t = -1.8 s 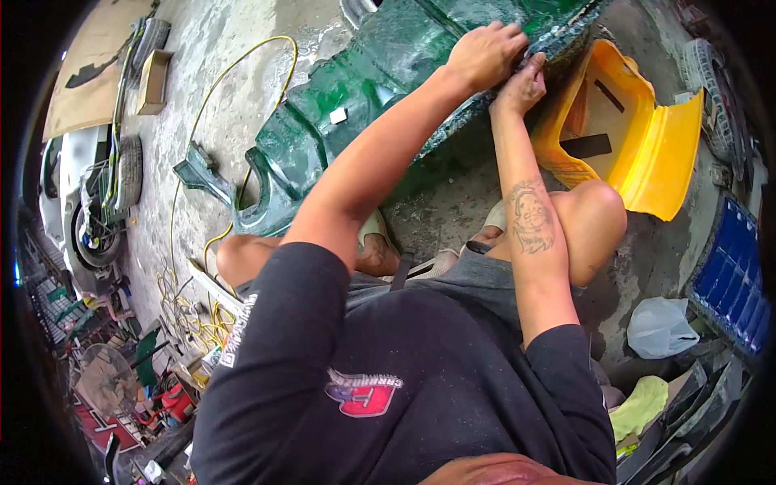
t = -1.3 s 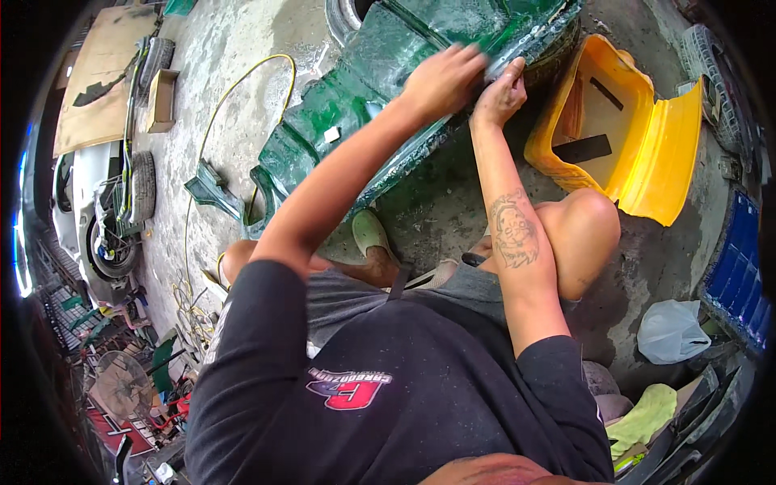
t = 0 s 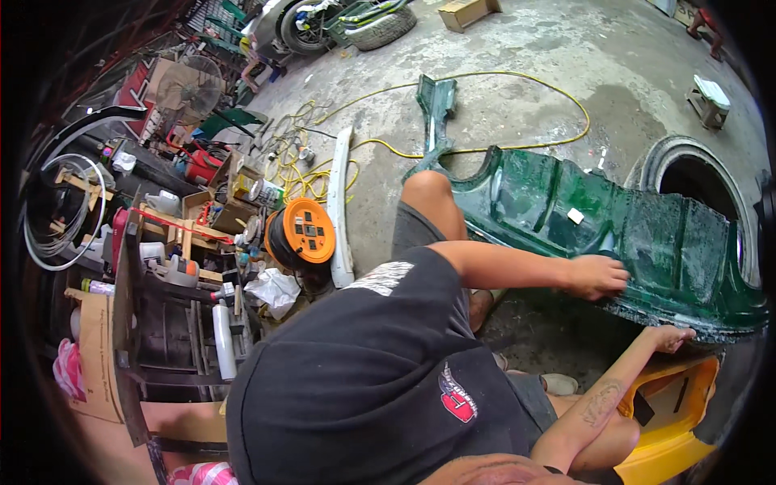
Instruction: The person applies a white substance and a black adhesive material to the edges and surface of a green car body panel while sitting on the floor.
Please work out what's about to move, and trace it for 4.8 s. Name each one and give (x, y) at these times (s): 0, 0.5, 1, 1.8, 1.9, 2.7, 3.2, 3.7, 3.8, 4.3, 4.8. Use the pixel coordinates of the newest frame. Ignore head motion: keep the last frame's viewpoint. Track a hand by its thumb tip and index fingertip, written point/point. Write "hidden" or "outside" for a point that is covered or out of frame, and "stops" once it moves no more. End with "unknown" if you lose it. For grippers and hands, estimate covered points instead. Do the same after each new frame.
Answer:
black sandpaper sheet: hidden (561, 265) (556, 260) (548, 254) (585, 253) (641, 270) (623, 272) (631, 271) (642, 272) (609, 273) (647, 273)
left hand: (604, 298)/(617, 290) (561, 266)/(576, 261) (627, 296)/(638, 292) (548, 260)/(553, 251) (586, 263)/(591, 248) (635, 275)/(639, 267) (623, 277)/(625, 268) (630, 279)/(633, 267) (639, 279)/(642, 268) (610, 281)/(617, 271) (644, 279)/(645, 267)
right hand: (694, 329)/(681, 327) (694, 316)/(681, 302) (691, 326)/(684, 312) (698, 324)/(690, 314) (698, 325)/(691, 313) (696, 326)/(689, 315) (694, 336)/(688, 328) (694, 331)/(689, 321) (696, 328)/(692, 313) (694, 333)/(690, 325) (695, 325)/(690, 314)

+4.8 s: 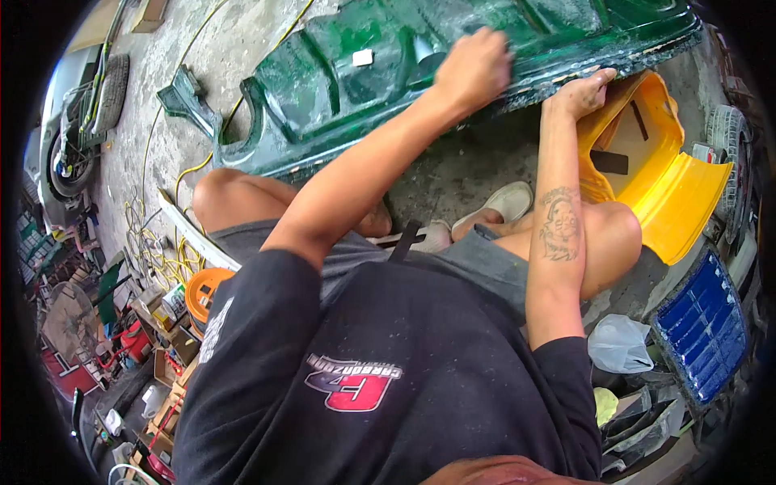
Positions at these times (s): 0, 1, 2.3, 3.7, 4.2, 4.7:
black sandpaper sheet: (507, 51) (503, 56) (440, 84) (497, 44) (461, 180) (455, 177)
left hand: (508, 59)/(499, 46) (507, 69)/(499, 56) (447, 89)/(449, 72) (499, 51)/(490, 42) (465, 190)/(463, 172) (460, 184)/(455, 171)
right hand: (615, 72)/(597, 61) (622, 81)/(604, 68) (625, 82)/(608, 69) (619, 68)/(599, 56) (675, 145)/(660, 134) (602, 143)/(595, 148)

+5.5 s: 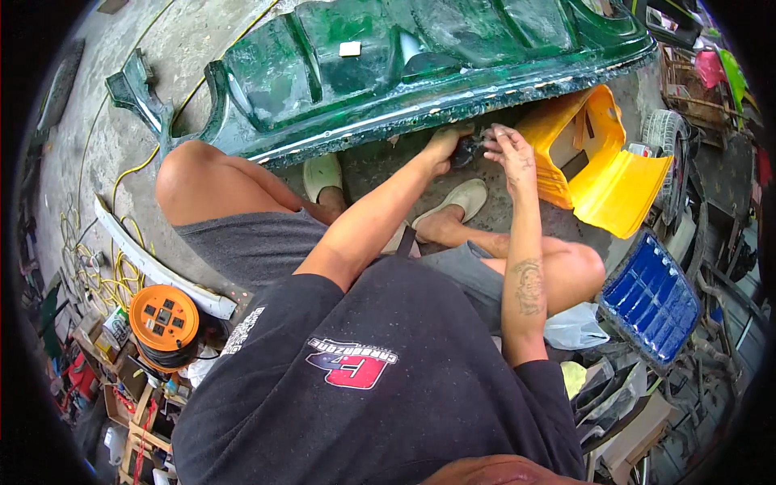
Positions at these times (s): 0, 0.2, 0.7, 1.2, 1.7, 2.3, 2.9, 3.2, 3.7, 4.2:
black sandpaper sheet: (467, 149) (451, 157) (432, 160) (429, 149) (426, 150) (434, 140) (356, 93) (374, 85) (378, 94) (366, 91)
dark ribbed sanding pad: hidden hidden (409, 179) (430, 182) hidden hidden hidden hidden hidden hidden
left hand: (468, 125)/(476, 130) (456, 134)/(465, 144) (438, 156)/(438, 144) (435, 152)/(440, 121) (429, 142)/(431, 116) (440, 144)/(439, 115) (380, 97)/(356, 78) (380, 82)/(361, 68) (375, 76)/(347, 74) (367, 70)/(340, 64)
right hand: (495, 129)/(489, 125) (467, 145)/(466, 132) (443, 161)/(454, 157) (443, 165)/(449, 147) (442, 161)/(446, 135) (450, 161)/(453, 151) (500, 120)/(499, 116) (492, 79)/(486, 75) (453, 83)/(448, 82) (452, 80)/(438, 83)

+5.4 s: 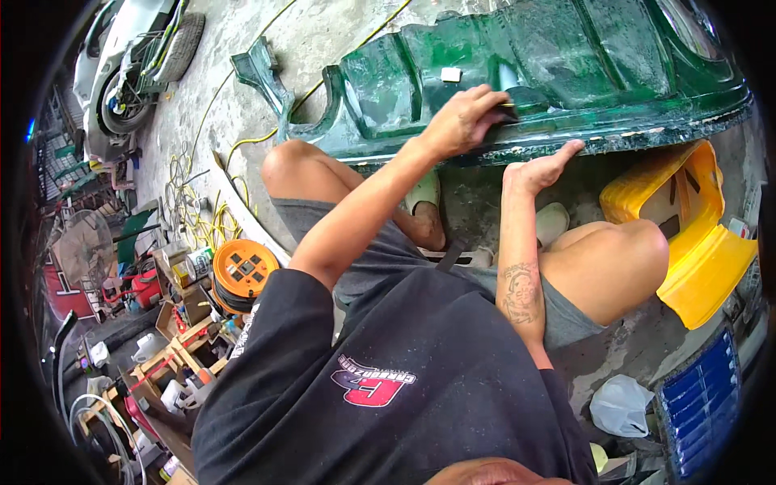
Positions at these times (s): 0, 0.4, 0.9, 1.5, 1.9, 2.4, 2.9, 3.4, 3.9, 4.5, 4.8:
black sandpaper sheet: (503, 114) (500, 134) (492, 115) (436, 110) (483, 130) (468, 130) (466, 125) (469, 117) (467, 119) (467, 105) (470, 100)
left hand: (492, 118)/(499, 97) (491, 131)/(499, 113) (493, 117)/(500, 100) (445, 114)/(444, 98) (475, 106)/(453, 105) (463, 107)/(446, 109) (471, 105)/(447, 92) (476, 106)/(456, 93) (473, 108)/(457, 96) (476, 104)/(458, 90) (476, 103)/(459, 87)

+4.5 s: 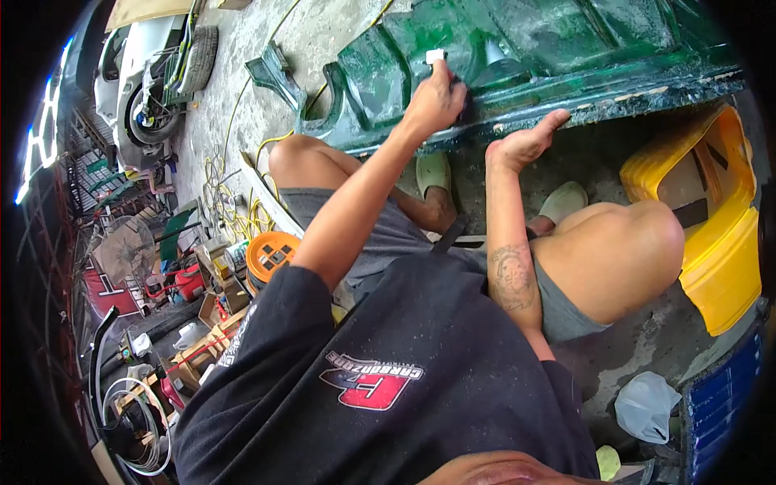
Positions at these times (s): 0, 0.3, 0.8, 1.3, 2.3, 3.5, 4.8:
black sandpaper sheet: (457, 87) (460, 82) (453, 87) (460, 88) (475, 92) (461, 107) (464, 106)
left hand: (466, 85)/(447, 73) (467, 84)/(448, 71) (462, 89)/(444, 77) (463, 85)/(442, 83) (467, 100)/(474, 84) (456, 90)/(442, 80) (463, 91)/(459, 98)

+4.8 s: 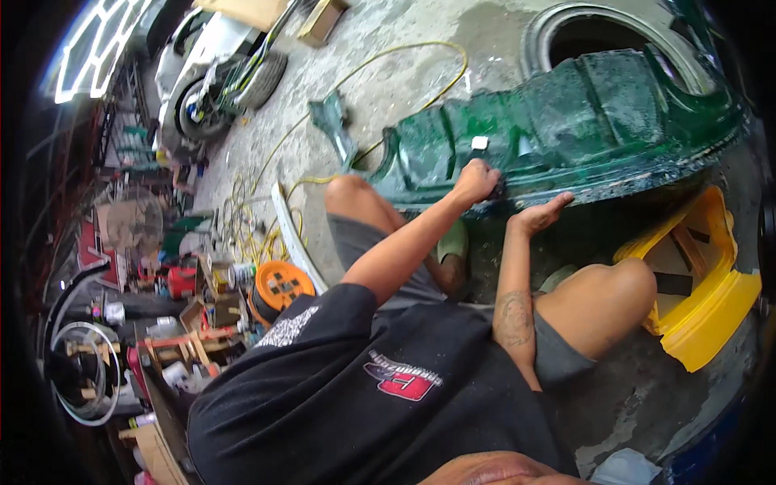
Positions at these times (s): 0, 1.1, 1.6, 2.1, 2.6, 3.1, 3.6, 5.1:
black sandpaper sheet: (496, 187) (525, 226) (524, 232) (515, 234) (512, 220) (511, 219) (510, 222) (498, 190)
dark ribbed sanding pad: hidden (505, 254) (495, 202) (511, 212) (504, 199) (489, 238) (491, 243) hidden
left hand: (498, 175)/(493, 180) (512, 234)/(521, 211) (496, 192)/(490, 191) (503, 213)/(509, 205) (507, 210)/(508, 197) (508, 211)/(517, 196) (506, 211)/(517, 201) (501, 168)/(491, 161)
right hand: (571, 197)/(568, 192) (539, 230)/(550, 217) (537, 229)/(545, 203) (528, 228)/(540, 206) (523, 227)/(532, 209) (522, 222)/(528, 201) (521, 219)/(525, 203) (525, 194)/(521, 195)

